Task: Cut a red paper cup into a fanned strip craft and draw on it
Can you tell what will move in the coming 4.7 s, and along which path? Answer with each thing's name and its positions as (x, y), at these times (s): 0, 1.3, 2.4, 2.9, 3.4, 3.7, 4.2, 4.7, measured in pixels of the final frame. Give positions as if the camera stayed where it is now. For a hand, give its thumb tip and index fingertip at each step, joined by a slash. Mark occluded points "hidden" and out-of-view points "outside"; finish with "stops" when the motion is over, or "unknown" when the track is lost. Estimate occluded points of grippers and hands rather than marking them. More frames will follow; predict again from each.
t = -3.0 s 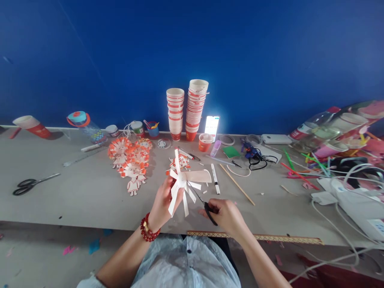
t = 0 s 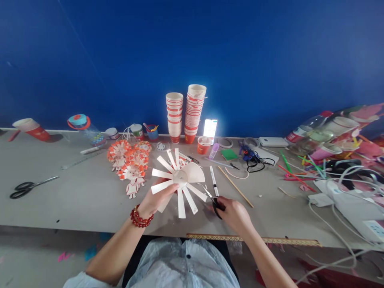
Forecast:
red paper cup cut into fanned strips: (181, 179) (189, 188) (181, 194) stops
left hand: (179, 183)/(181, 177) (181, 197)/(183, 183) (177, 186)/(178, 186) (180, 184)/(178, 185) stops
right hand: (211, 205)/(219, 211) (200, 182)/(194, 180) (184, 185)/(184, 185) stops

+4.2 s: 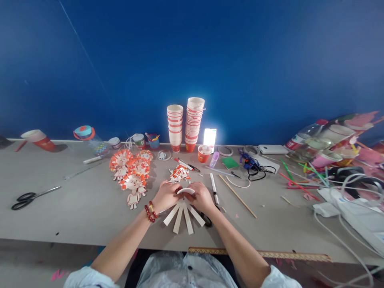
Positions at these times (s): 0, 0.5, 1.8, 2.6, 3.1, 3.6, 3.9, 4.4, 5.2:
red paper cup cut into fanned strips: (183, 204) (183, 204) (182, 200) (186, 190) (180, 206) (179, 206) (178, 206) (178, 208) (178, 205)
left hand: (182, 193)/(180, 195) (184, 194)/(181, 197) (183, 190)/(182, 192) (181, 184)/(188, 180) (175, 203)/(180, 203) (173, 205)/(180, 202) (176, 201)/(179, 204) (178, 203)/(179, 207) (178, 208)/(177, 210)
right hand: (184, 192)/(186, 196) (184, 193)/(186, 196) (186, 191)/(188, 194) (193, 184)/(187, 184) (186, 203)/(185, 205) (186, 205)/(182, 202) (183, 204)/(181, 205) (183, 204)/(181, 206) (181, 207)/(182, 210)

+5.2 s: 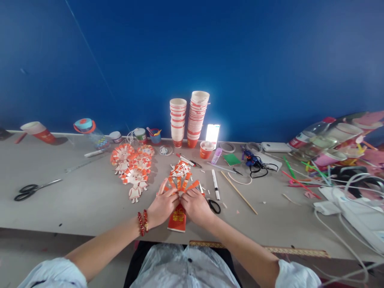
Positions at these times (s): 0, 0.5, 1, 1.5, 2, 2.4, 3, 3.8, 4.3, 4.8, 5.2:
left hand: (180, 203)/(179, 205) (175, 206)/(181, 202) (177, 201)/(178, 204) (178, 199)/(179, 203) (178, 218)/(183, 212) (178, 223)/(185, 210) (179, 233)/(182, 210) (177, 233)/(181, 208) (177, 230)/(184, 211) stops
right hand: (183, 202)/(183, 205) (184, 206)/(184, 206) (185, 202)/(184, 203) (182, 201)/(183, 203) (184, 202)/(184, 203) (185, 203)/(183, 204) (180, 200)/(180, 203) (179, 198)/(178, 200) stops

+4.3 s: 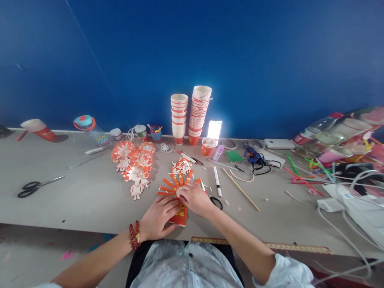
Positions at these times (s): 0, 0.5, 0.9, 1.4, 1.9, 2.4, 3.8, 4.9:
left hand: (178, 227)/(185, 208) (178, 230)/(184, 210) (178, 229)/(183, 209) (180, 228)/(186, 208) (181, 223)/(186, 206) (180, 221)/(185, 207) (182, 221)/(187, 206) (178, 215)/(183, 206)

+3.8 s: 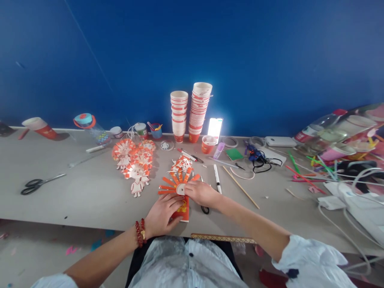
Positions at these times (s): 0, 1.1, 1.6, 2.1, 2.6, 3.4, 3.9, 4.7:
red paper cup cut into fanned strips: (181, 194) (181, 194) (181, 193) (183, 194) (183, 193) (185, 195) (186, 194) (181, 204)
black-handled scissors: (206, 206) (206, 206) (206, 206) (206, 206) (213, 201) (220, 190) stops
white marker with black band: (217, 179) (217, 179) (217, 179) (217, 179) (217, 179) (229, 174) (227, 174) (231, 179)
left hand: (182, 218)/(187, 204) (178, 212)/(183, 204) (176, 211)/(183, 201) (191, 206)/(195, 186) (192, 212)/(194, 186) (197, 213)/(197, 184) (195, 211)/(197, 185) (183, 196)/(191, 189)
right hand: (187, 193)/(185, 195) (182, 194)/(182, 195) (185, 193)/(183, 194) (199, 183)/(194, 181) (207, 200)/(204, 186) (220, 194)/(221, 183) stops

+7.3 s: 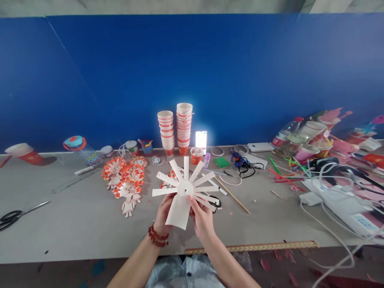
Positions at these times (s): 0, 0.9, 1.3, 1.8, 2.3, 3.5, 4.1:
red paper cup cut into fanned strips: (184, 193) (184, 189) (183, 185) (180, 183) (181, 183) (181, 187) (183, 187)
right hand: (189, 196)/(188, 194) (190, 190)/(189, 190) (189, 185)/(187, 185) (181, 180)/(180, 179) (184, 180)/(183, 182) (182, 184)/(182, 184) (182, 185)/(182, 185)

